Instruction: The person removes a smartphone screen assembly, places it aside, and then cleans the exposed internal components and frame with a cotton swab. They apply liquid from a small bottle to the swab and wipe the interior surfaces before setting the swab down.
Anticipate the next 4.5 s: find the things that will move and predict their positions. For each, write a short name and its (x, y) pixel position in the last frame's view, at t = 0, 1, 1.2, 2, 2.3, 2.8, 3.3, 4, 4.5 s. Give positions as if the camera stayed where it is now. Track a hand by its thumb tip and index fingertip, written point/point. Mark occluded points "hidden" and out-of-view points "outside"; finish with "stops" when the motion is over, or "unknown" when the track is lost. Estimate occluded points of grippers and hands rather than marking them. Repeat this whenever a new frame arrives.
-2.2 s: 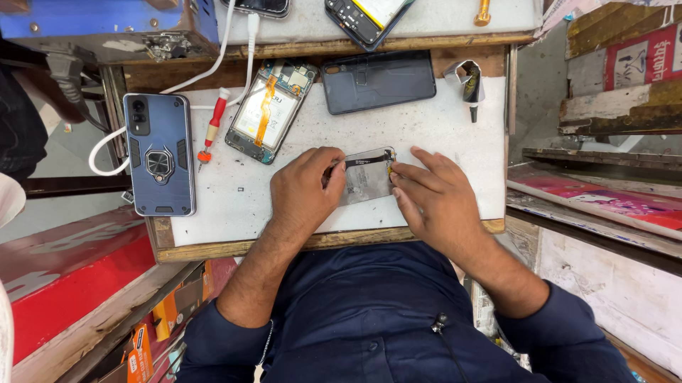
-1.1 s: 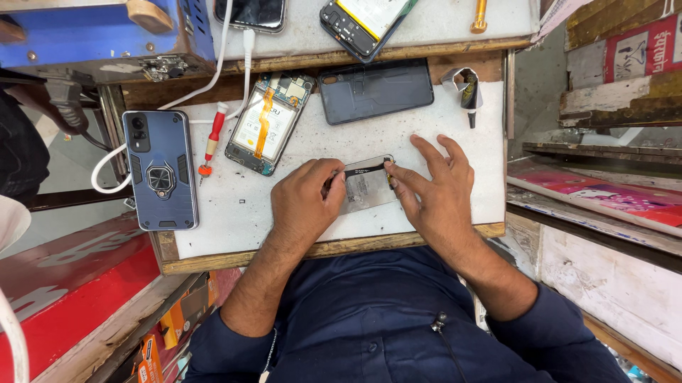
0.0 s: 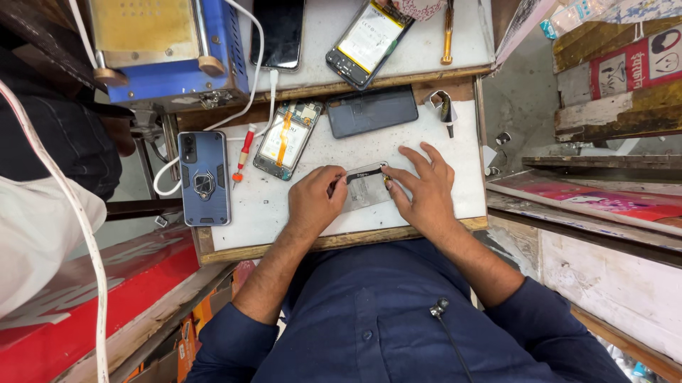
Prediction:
right hand: (391, 187)/(385, 172) (391, 191)/(386, 175) (389, 191)/(384, 174) (389, 186)/(384, 168) (390, 182)/(385, 164) (389, 183)/(389, 167) (392, 192)/(390, 171) (391, 221)/(394, 186) (381, 220)/(388, 177)

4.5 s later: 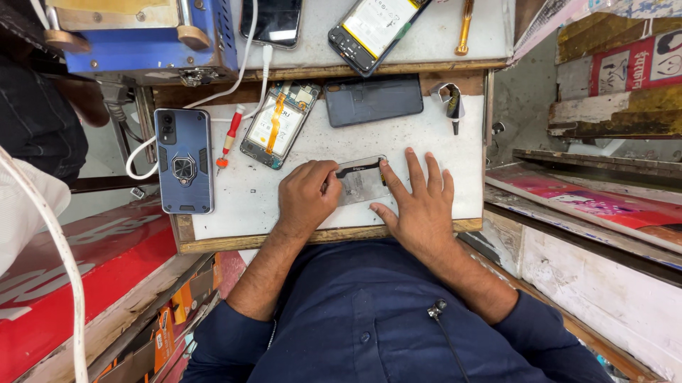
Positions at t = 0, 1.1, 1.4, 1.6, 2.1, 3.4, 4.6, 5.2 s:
left hand: (331, 174)/(334, 166) (333, 171)/(336, 163) (315, 174)/(311, 160) (307, 201)/(293, 171) (319, 216)/(304, 169) (320, 215)/(308, 169) (353, 169)/(349, 154) (357, 187)/(344, 167)
right hand: (372, 208)/(383, 165) (389, 171)/(387, 154) (381, 181)/(381, 158) (385, 200)/(385, 154) (390, 197)/(384, 152) (324, 239)/(322, 186) (327, 247)/(330, 197) (398, 205)/(388, 197)

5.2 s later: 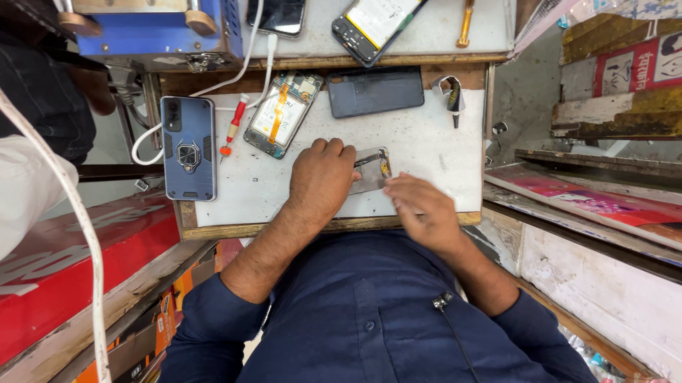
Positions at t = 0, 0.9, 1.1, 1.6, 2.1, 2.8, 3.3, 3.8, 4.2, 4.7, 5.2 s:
smartphone screen assembly with flex cable: (350, 173) (358, 174) (359, 176) (356, 176) (364, 172) (363, 171) (366, 174) (344, 166) (339, 166) (345, 163) (341, 174)
left hand: (358, 181)/(346, 161) (357, 174)/(345, 168) (355, 172)/(349, 164) (352, 170)/(346, 164) (343, 167)/(348, 184) (342, 161)/(339, 164) (278, 154)/(277, 146) (326, 163)/(330, 168) (327, 173)/(331, 168) (325, 176)/(330, 179) (304, 173)/(306, 160)
right hand: (398, 199)/(389, 191) (402, 183)/(394, 167) (383, 176)/(379, 177) (377, 182)/(381, 192) (383, 176)/(371, 184) (379, 177)/(381, 190) (381, 181)/(382, 193) (365, 191)/(381, 200) (376, 176)/(377, 183) (386, 168)/(384, 171) (381, 175)/(387, 171)

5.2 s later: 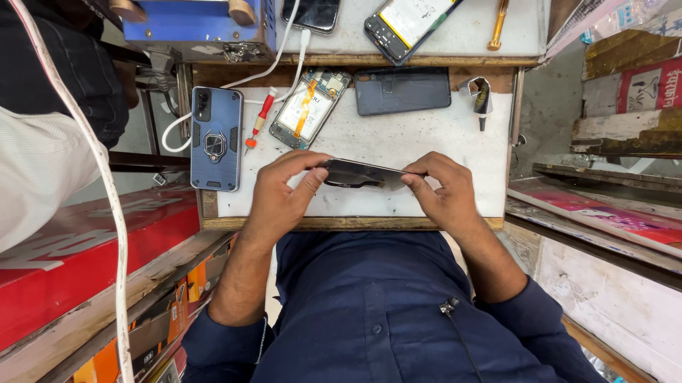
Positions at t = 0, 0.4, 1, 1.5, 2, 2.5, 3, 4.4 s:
smartphone screen assembly with flex cable: (360, 174) (367, 180) (396, 146) (395, 152) (399, 145) (411, 144) (401, 150) (254, 174)
left hand: (325, 171)/(327, 158) (334, 175)/(334, 171) (333, 173)/(332, 149) (351, 177)/(352, 183) (345, 184)/(348, 181) (277, 162)/(280, 163) (162, 160)/(160, 171) (242, 170)/(245, 149)
right hand: (400, 178)/(406, 174) (402, 178)/(409, 174) (401, 174)/(391, 177) (395, 182)/(388, 181) (400, 174)/(392, 178) (411, 175)/(405, 178) (403, 181)/(396, 180) (327, 136)/(311, 113)

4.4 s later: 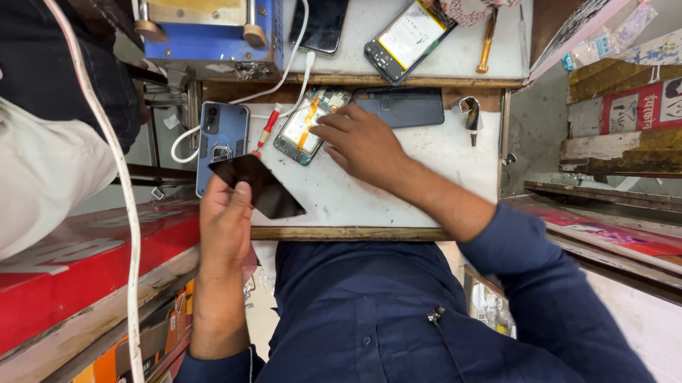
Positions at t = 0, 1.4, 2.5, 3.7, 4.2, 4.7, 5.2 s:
smartphone screen assembly with flex cable: (257, 186) (303, 196) (322, 170) (322, 165) stops
opened phone body with orange ribbon cable: (312, 126) (385, 169) (379, 175) stops
left hand: (245, 182)/(249, 163) (298, 199)/(296, 190) (307, 171)/(309, 154) (388, 190)/(390, 184) (381, 190)/(386, 181) (379, 190)/(383, 181) (381, 193)/(386, 176)
right hand: (327, 151)/(312, 129) (388, 199)/(387, 169) (396, 190)/(388, 176) (420, 185)/(416, 178) (414, 190)/(411, 179) (405, 198)/(399, 183) (405, 198)/(400, 183)

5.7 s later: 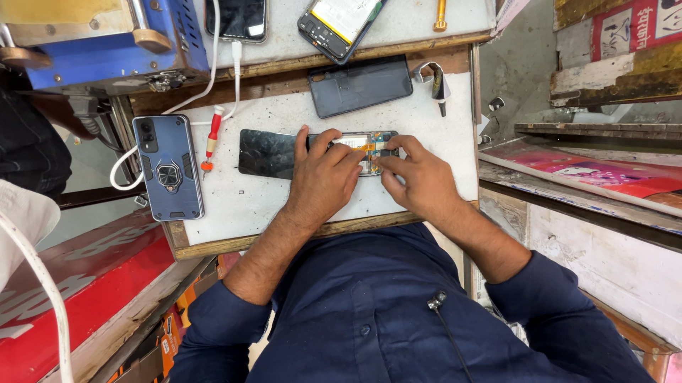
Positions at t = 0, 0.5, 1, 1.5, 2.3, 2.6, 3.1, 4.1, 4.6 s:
right hand: (388, 174)/(379, 161) (393, 176)/(380, 162) (391, 178)/(376, 161) (397, 170)/(383, 154) (393, 174)/(378, 163) (387, 170)/(379, 163) (398, 163)/(384, 152) (394, 169)/(378, 160) (396, 171)/(377, 160)

